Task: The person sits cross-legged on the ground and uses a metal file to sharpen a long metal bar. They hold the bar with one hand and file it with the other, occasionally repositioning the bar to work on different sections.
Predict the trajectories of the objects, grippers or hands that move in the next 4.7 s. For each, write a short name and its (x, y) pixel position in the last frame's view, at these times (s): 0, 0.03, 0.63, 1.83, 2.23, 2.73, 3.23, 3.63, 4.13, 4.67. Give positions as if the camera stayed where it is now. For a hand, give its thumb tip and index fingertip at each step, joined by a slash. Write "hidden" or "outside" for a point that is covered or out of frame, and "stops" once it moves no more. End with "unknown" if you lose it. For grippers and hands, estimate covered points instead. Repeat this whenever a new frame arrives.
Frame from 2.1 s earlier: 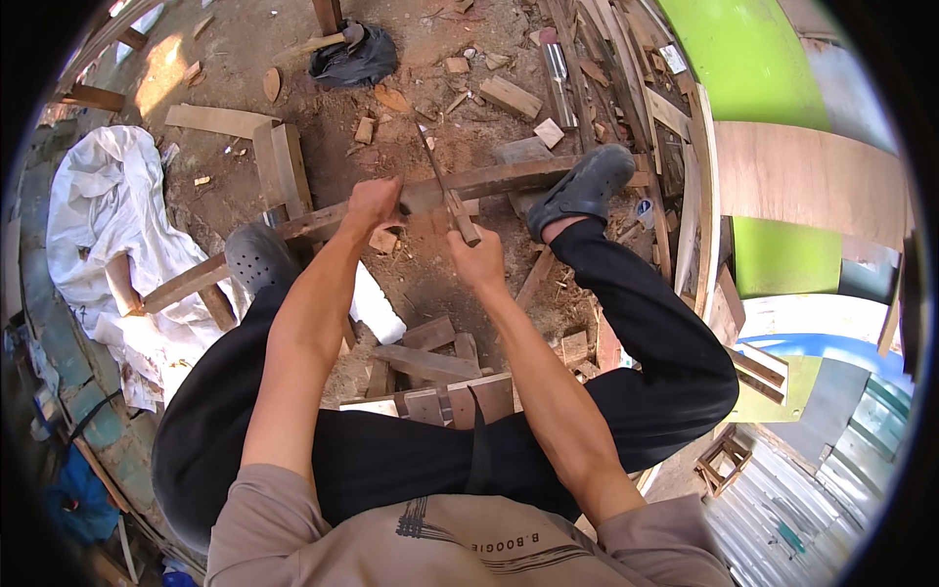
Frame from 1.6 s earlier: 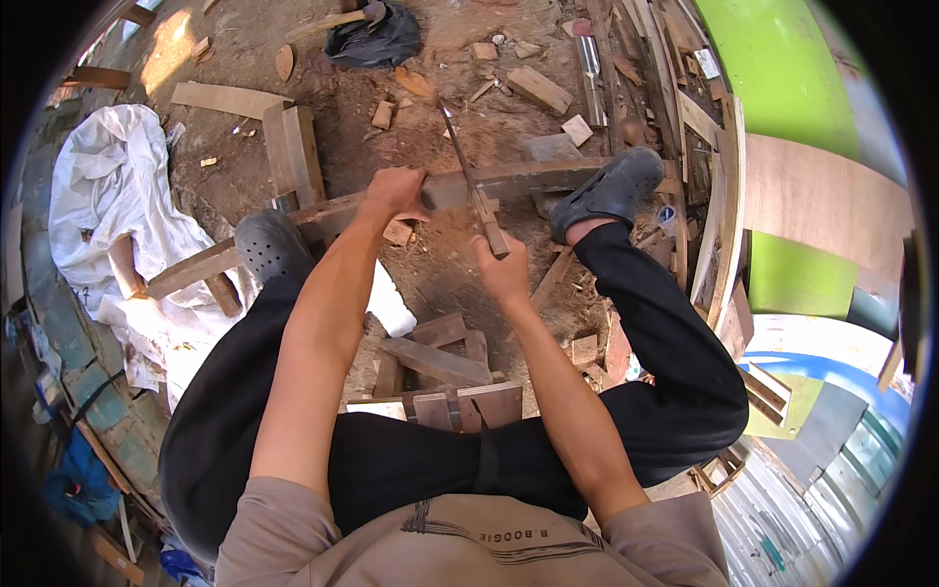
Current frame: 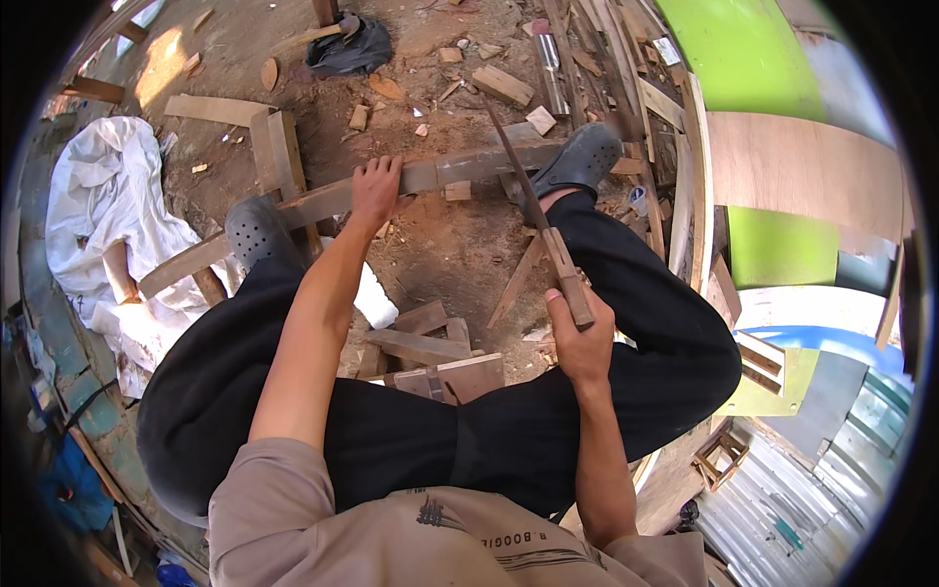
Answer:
hand saw with wooden handle: (540, 220) (540, 217) (487, 235) (478, 242) (469, 238) (465, 226) (447, 173) (449, 174) (445, 168) (444, 183)
right hand: (553, 292)/(553, 305) (550, 291)/(551, 304) (488, 286)/(503, 281) (489, 289)/(500, 251) (480, 282)/(487, 243) (473, 260)/(482, 230) (455, 212)/(468, 190) (463, 222)/(474, 196) (453, 211)/(463, 187) (455, 232)/(465, 202)

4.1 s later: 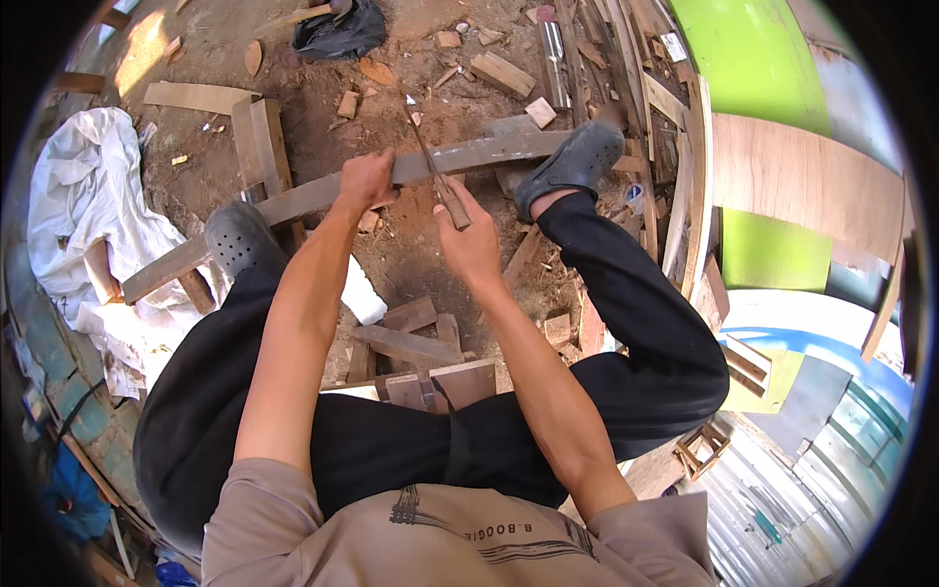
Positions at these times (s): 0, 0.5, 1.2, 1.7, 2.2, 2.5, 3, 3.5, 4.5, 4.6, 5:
hand saw with wooden handle: (434, 172) (433, 188) (452, 228) (442, 198) (438, 172) (457, 239) (438, 174) (437, 186) (460, 262) (463, 257) (461, 270)
right hand: (443, 218)/(454, 191) (445, 241)/(456, 208) (455, 271)/(466, 236) (456, 251)/(467, 220) (448, 223)/(457, 192) (465, 279)/(475, 240) (453, 239)/(459, 202) (457, 254)/(459, 207) (476, 313)/(480, 261) (475, 302)/(478, 253) (473, 314)/(476, 264)

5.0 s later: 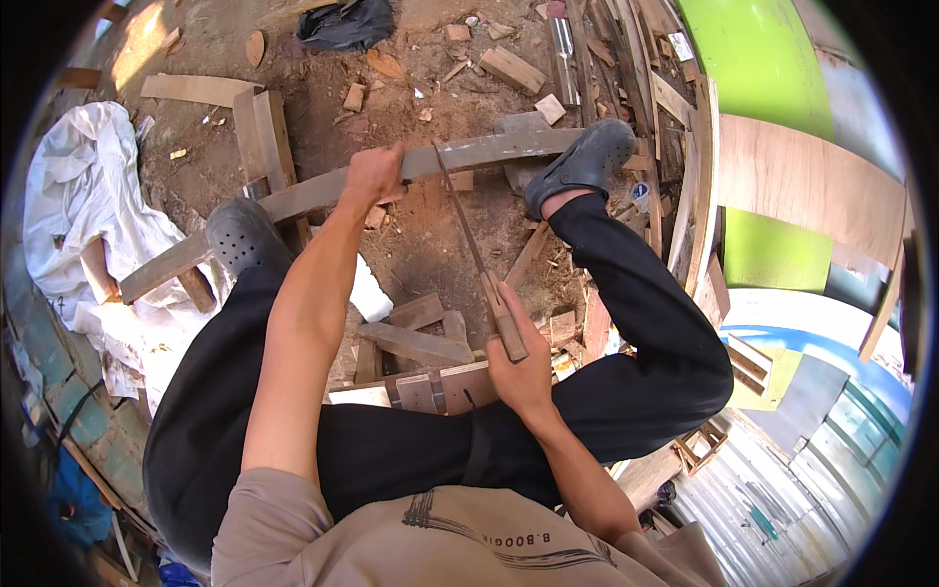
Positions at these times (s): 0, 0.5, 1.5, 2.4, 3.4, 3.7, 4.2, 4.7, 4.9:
hand saw with wooden handle: (481, 267) (477, 261) (453, 179) (578, 302) (536, 286) (526, 289) (501, 285) (488, 261) (494, 260)
long wooden beam: (402, 166) (402, 160) (403, 158) (386, 164) (394, 156) (398, 166) (398, 165) (388, 172) (381, 175)
left hand: (400, 186)/(394, 157) (397, 181)/(391, 152) (398, 182)/(393, 150) (444, 234)/(453, 203) (410, 172)/(391, 156) (416, 179)/(394, 167) (419, 178)/(396, 163) (386, 203)/(362, 149) (388, 208)/(368, 153)
right hand: (492, 313)/(497, 261) (489, 319)/(495, 266) (468, 240)/(478, 193) (561, 385)/(594, 322) (538, 366)/(558, 318) (528, 365)/(552, 316) (505, 360)/(529, 311) (497, 320)/(510, 266) (507, 316)/(515, 265)

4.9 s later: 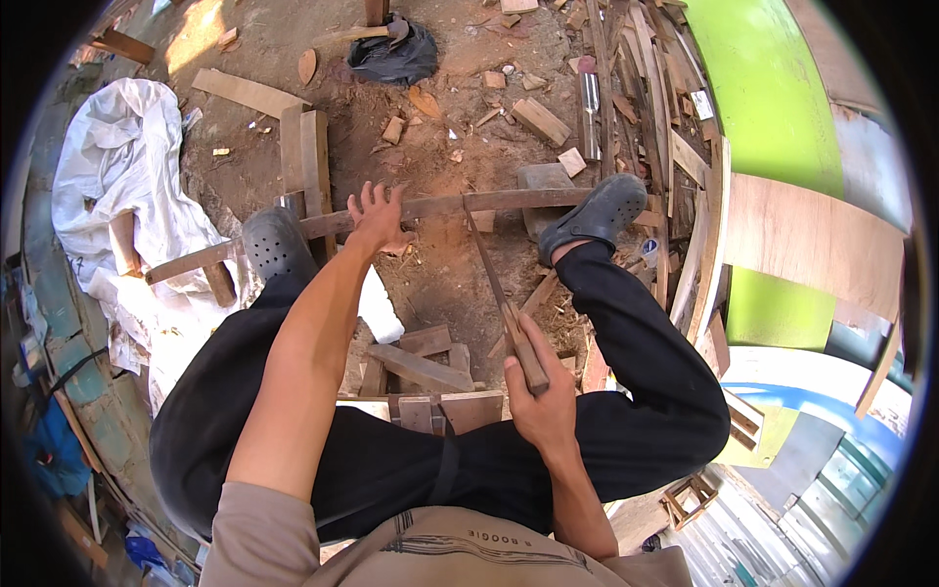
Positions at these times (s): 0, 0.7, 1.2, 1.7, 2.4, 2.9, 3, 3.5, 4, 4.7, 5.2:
hand saw with wooden handle: (500, 299) (489, 267) (489, 296) (492, 311) (480, 223) (485, 276) (492, 303) (485, 246) (476, 223) (475, 225) (474, 232)
left hand: (409, 242)/(396, 188) (409, 239)/(396, 189) (406, 240)/(391, 190) (407, 246)/(394, 193) (410, 240)/(399, 188) (410, 237)/(395, 190) (407, 233)/(390, 188) (411, 228)/(394, 187) (413, 221)/(399, 190) stops
right hand: (507, 350)/(519, 306) (497, 322)/(503, 275) (495, 350)/(505, 300) (504, 373)/(511, 323) (488, 296)/(496, 254) (492, 322)/(500, 272) (499, 351)/(508, 300) (492, 306)/(502, 264) (486, 296)/(495, 252) (484, 294)/(495, 252) (475, 292)/(489, 250)

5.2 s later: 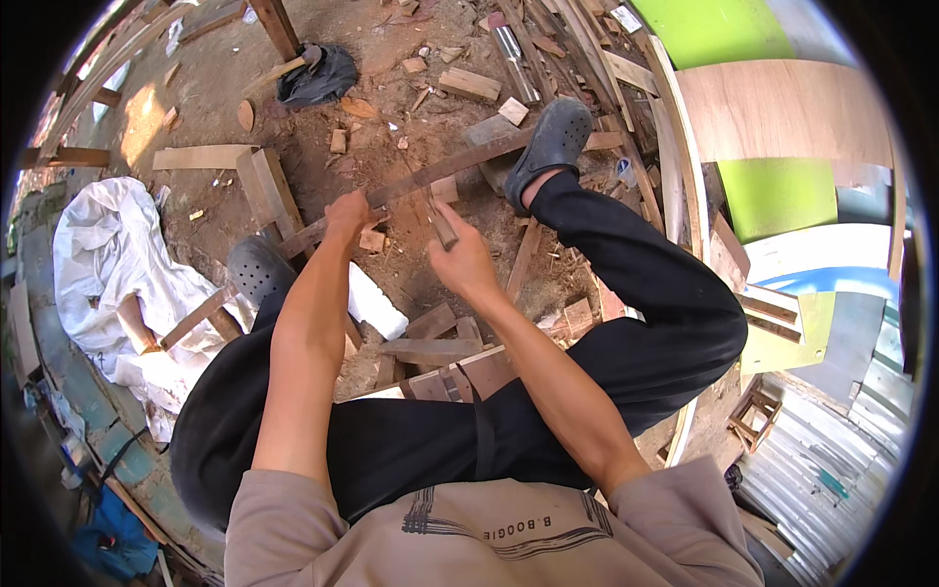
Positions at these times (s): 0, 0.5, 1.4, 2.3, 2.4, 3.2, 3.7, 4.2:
hand saw with wooden handle: (427, 198) (463, 263) (451, 232) (437, 228) (447, 247) (432, 206) (580, 287) (560, 290)
left hand: (387, 214)/(362, 200) (379, 214)/(358, 197) (380, 217)/(363, 201) (383, 219)/(368, 202) (382, 221)/(366, 204) (404, 223)/(365, 176) (401, 223)/(375, 171) (430, 259)/(437, 230)
right hand: (445, 253)/(448, 211) (470, 307)/(469, 257) (463, 283)/(462, 237) (462, 275)/(460, 231) (467, 293)/(466, 245) (449, 255)/(451, 215) (587, 354)/(599, 283) (568, 350)/(583, 279)

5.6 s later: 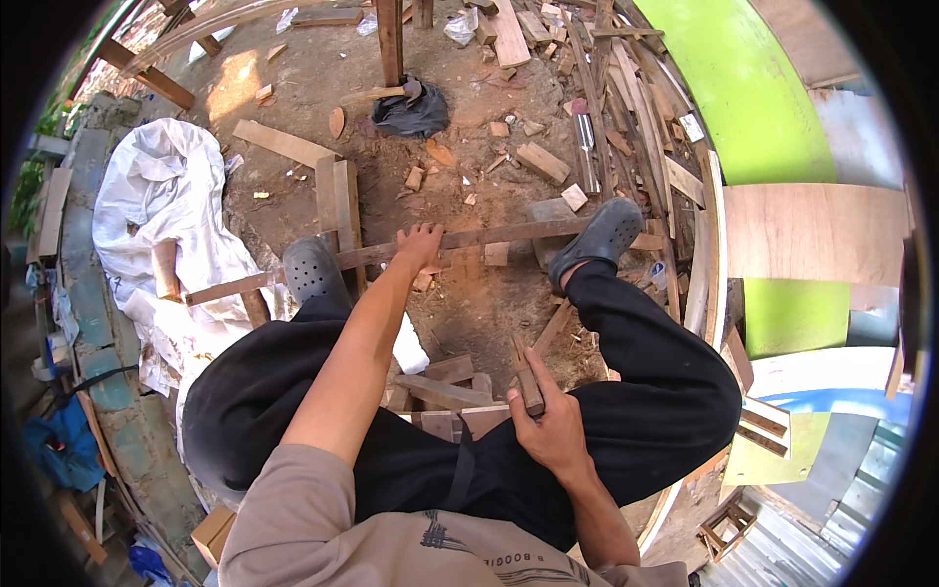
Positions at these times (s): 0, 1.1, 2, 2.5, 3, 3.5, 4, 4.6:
hand saw with wooden handle: (516, 345) (515, 330) (518, 321) (503, 286) (505, 321) (502, 319) (502, 297) (504, 299)
left hand: (450, 271)/(440, 230) (452, 274)/(447, 228) (454, 274)/(446, 228) (451, 276)/(448, 229) (449, 276)/(438, 222) (454, 280)/(419, 225) stops
right hand: (513, 396)/(530, 352) (532, 397)/(548, 351) (531, 394)/(546, 351) (506, 330)/(523, 287) (512, 377)/(527, 333) (506, 374)/(521, 333) (507, 338)/(519, 298) (511, 339)/(521, 293)

